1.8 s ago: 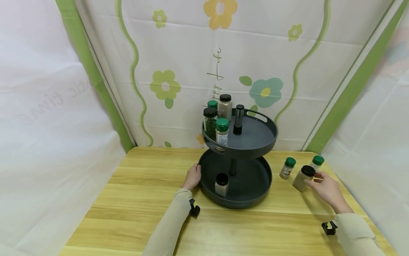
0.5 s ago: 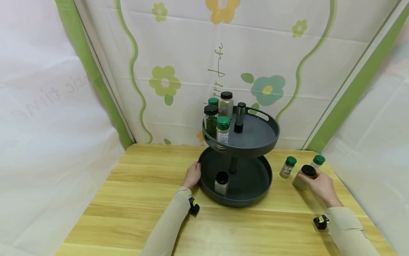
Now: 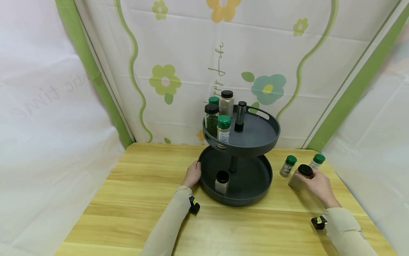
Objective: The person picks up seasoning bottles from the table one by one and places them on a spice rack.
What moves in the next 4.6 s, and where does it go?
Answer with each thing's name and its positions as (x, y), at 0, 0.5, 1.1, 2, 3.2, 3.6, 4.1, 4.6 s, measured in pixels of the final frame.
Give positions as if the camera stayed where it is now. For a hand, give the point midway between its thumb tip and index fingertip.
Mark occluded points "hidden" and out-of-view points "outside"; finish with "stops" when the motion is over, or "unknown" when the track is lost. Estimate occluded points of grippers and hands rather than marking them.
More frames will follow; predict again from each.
black-capped seasoning jar: (300, 177) (295, 175) (288, 173) (279, 172) (263, 175) (259, 177) (255, 180) (252, 182)
right hand: (302, 178) (297, 176) (289, 171) (279, 171) (262, 174) (259, 178) (254, 179) (251, 183)

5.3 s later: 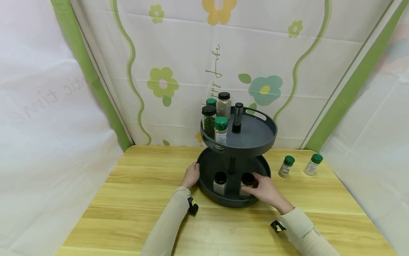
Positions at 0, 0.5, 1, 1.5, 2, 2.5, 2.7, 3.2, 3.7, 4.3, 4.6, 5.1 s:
right hand: (245, 183) (244, 182) (241, 183) (243, 184) (251, 186) (262, 181) (266, 178) (277, 175) (283, 173) (292, 171) (293, 168) (290, 164)

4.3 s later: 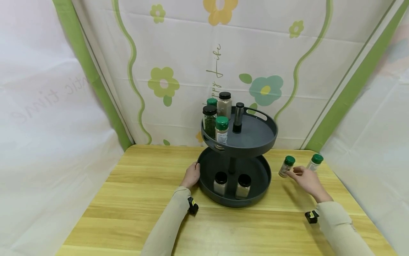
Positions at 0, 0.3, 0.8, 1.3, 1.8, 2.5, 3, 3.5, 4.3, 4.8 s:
green-capped seasoning bottle: (287, 166) (287, 166) (287, 166) (287, 166) (287, 167) (287, 166) (282, 164) (272, 167) (262, 174) (260, 178)
right hand: (292, 172) (293, 168) (290, 164) (290, 164) (288, 165) (288, 167) (282, 163) (272, 166) (261, 175) (259, 180)

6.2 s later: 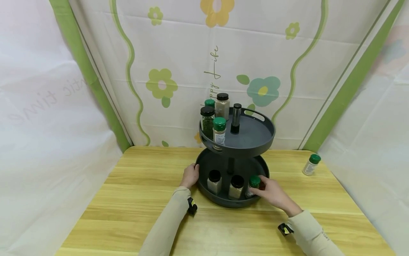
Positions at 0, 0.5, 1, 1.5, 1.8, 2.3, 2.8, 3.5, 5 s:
right hand: (252, 188) (251, 192) (250, 193) (251, 191) (256, 189) (267, 182) (277, 180) (295, 176) (321, 169)

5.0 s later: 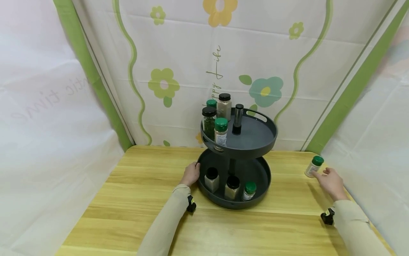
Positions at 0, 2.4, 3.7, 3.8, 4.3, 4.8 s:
green-capped white-label seasoning bottle: (314, 166) hidden (299, 160) (298, 160) (293, 160) (287, 164)

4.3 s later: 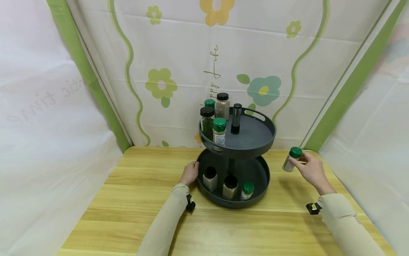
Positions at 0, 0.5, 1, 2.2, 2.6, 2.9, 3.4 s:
green-capped white-label seasoning bottle: (292, 159) (286, 163) (279, 168) (263, 176) (261, 178) (261, 179) (261, 182)
right hand: (294, 157) (288, 162) (280, 167) (263, 176) (262, 179) (262, 180) (261, 183)

